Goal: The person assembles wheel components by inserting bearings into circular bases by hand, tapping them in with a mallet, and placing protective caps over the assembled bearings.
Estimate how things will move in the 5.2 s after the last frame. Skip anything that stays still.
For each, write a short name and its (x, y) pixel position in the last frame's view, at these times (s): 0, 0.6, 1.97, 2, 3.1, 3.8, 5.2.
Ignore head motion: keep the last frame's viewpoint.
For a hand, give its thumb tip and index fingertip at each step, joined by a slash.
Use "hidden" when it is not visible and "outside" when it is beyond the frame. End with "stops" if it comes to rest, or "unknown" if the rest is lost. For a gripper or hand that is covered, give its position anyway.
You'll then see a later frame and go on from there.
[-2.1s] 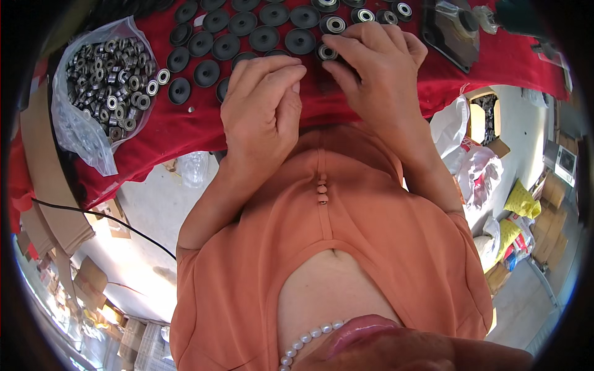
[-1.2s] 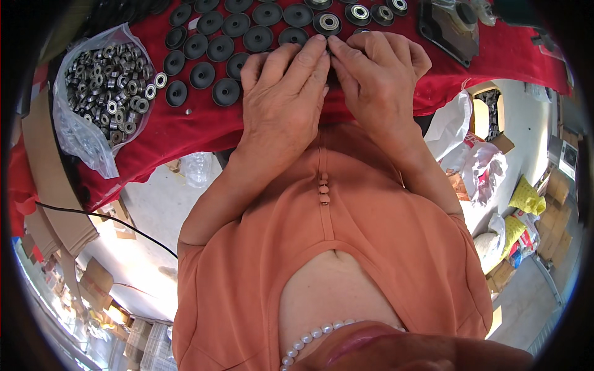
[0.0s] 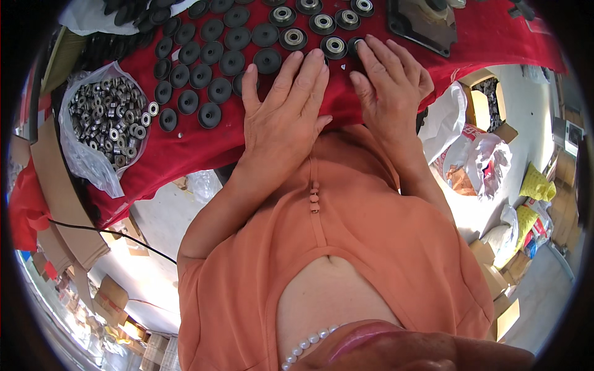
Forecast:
left hand: (321, 118)/(323, 71) (319, 129)/(310, 72) (240, 122)/(207, 92) (241, 122)/(206, 92) (155, 123)/(136, 110) (158, 118)/(148, 114) (218, 122)/(213, 117)
right hand: (352, 72)/(358, 46) (354, 50)/(368, 15) (318, 15)/outside (316, 14)/outside (244, 54)/(231, 20) (159, 100)/(165, 96) (264, 84)/(254, 72)

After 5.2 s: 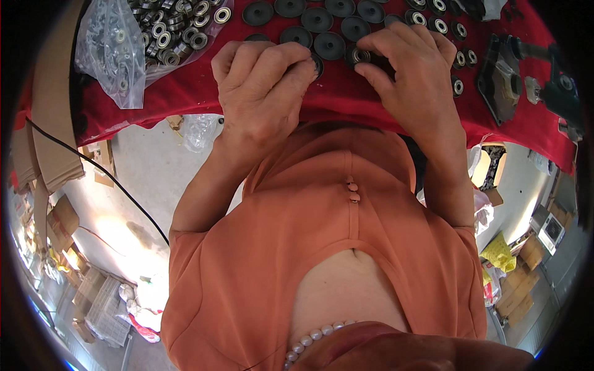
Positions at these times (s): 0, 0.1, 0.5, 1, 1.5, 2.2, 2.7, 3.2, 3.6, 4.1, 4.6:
silver ball bearing: (312, 65) (312, 65) (313, 70) (312, 79) (319, 71) (313, 77) (291, 55) (287, 43) stops
black circular wheel base: (314, 67) (314, 67) (314, 76) (313, 80) (319, 72) (313, 78) (291, 57) (288, 45) stops
silver ball bearing: hidden hidden hidden hidden hidden hidden (236, 37) (262, 47) stops
left hand: (305, 74)/(310, 66) (305, 76)/(310, 69) (311, 91)/(313, 78) (312, 96)/(315, 82) (314, 87)/(318, 75) (233, 20)/(224, 5) (242, 38)/(233, 27) (271, 54)/(263, 37) (274, 70)/(257, 40) (285, 77)/(269, 41) (222, 61)/(213, 39)
right hand: (365, 64)/(366, 49) (364, 64)/(367, 49) (364, 63)/(366, 48) (361, 64)/(366, 51) (362, 62)/(370, 43) (320, 89)/(318, 66) (293, 72)/(295, 54) (336, 75)/(340, 50) (322, 51)/(325, 26) (201, 3)/(213, 1) (282, 29)/(289, 19)

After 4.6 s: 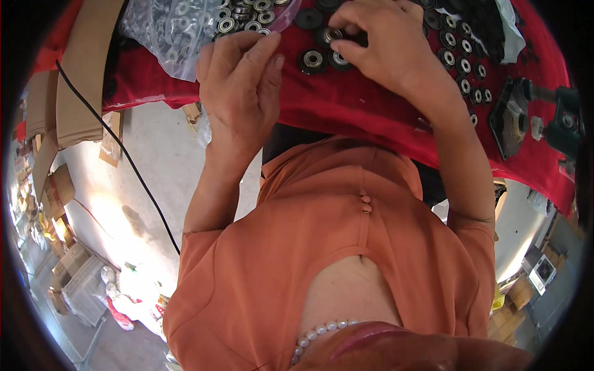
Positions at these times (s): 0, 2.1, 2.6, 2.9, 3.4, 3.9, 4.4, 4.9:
silver ball bearing: hidden hidden (286, 2) outside hidden hidden hidden hidden
left hand: (279, 60)/(279, 37) (270, 0)/outside (283, 9)/(278, 4) (333, 24)/outside (340, 84)/(314, 28) (348, 87)/(325, 9) (347, 86)/(323, 13) (230, 27)/(224, 13)
right hand: (336, 44)/(344, 37) (316, 6)/(323, 11) (314, 31)/(311, 19) (334, 3)/outside (352, 18)/(355, 13) (349, 26)/(343, 16) (355, 32)/(345, 19) (274, 35)/(275, 31)

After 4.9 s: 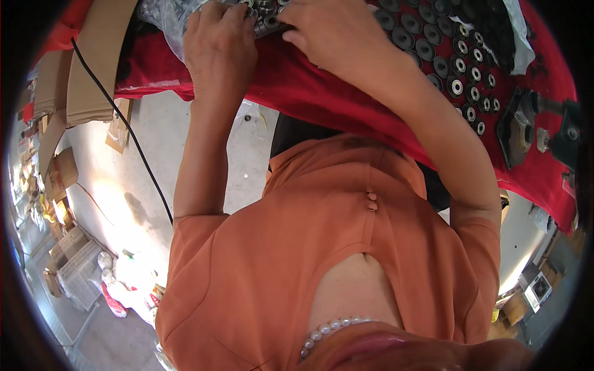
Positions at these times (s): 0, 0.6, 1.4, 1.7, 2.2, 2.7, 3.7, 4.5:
silver ball bearing: hidden (347, 29) (389, 69) stops
silver ball bearing: hidden (404, 37) (417, 56) (414, 60) (410, 60) hidden hidden hidden
left hand: (248, 20)/(244, 5) (340, 43)/(341, 16) (380, 77)/(385, 62) (377, 80)/(383, 62) (377, 100)/(388, 73) (381, 100)/(391, 73) (331, 65)/(327, 46) (283, 29)/(285, 15)
right hand: (292, 30)/(293, 26) (414, 28)/(409, 20) (420, 54)/(419, 45) (414, 57)/(411, 49) (412, 74)/(409, 55) (418, 88)/(414, 61) (398, 80)/(406, 53) (396, 79)/(408, 47)

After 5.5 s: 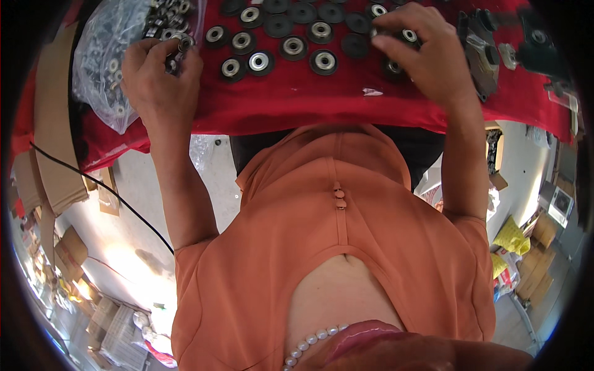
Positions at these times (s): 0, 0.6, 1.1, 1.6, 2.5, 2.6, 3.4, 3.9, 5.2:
silver ball bearing: (376, 33) (355, 44) stops
silver ball bearing: (185, 43) (294, 23) (278, 27) stops
left hand: (190, 50)/(179, 43) (291, 32)/(286, 17) (271, 35)/(264, 19) (172, 62)/(169, 51) (186, 40)/(174, 36) (184, 39)/(173, 35) (280, 26)/(278, 4) (174, 69)/(171, 59) (206, 27)/(200, 12)
right hand: (375, 36)/(381, 27) (358, 52)/(356, 29) (367, 56)/(370, 34) (272, 75)/(277, 31) (342, 3)/outside (348, 0)/outside (338, 29)/outside (297, 59)/(305, 20) (285, 27)/outside

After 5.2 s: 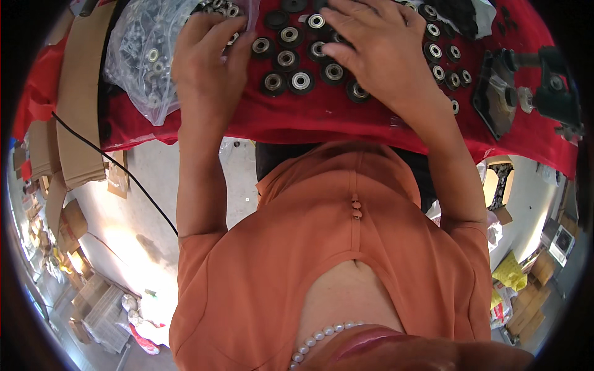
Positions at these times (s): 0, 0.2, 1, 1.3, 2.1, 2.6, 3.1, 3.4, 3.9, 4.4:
left hand: (253, 35)/(249, 20) (227, 60)/(221, 46) (239, 46)/(232, 32) (246, 39)/(236, 29) (351, 54)/(346, 7) (329, 65)/(317, 22) (340, 80)/(329, 30) (225, 66)/(212, 52) (193, 87)/(194, 78) (187, 83)/(194, 74)
right hand: (328, 50)/(331, 15) (312, 62)/(317, 20) (330, 44)/(341, 14) (317, 52)/(325, 21) (429, 46)/(431, 34) (394, 68)/(393, 45) (399, 83)/(394, 55) (403, 46)/(387, 11) (219, 65)/(220, 63) (205, 69)/(202, 63)

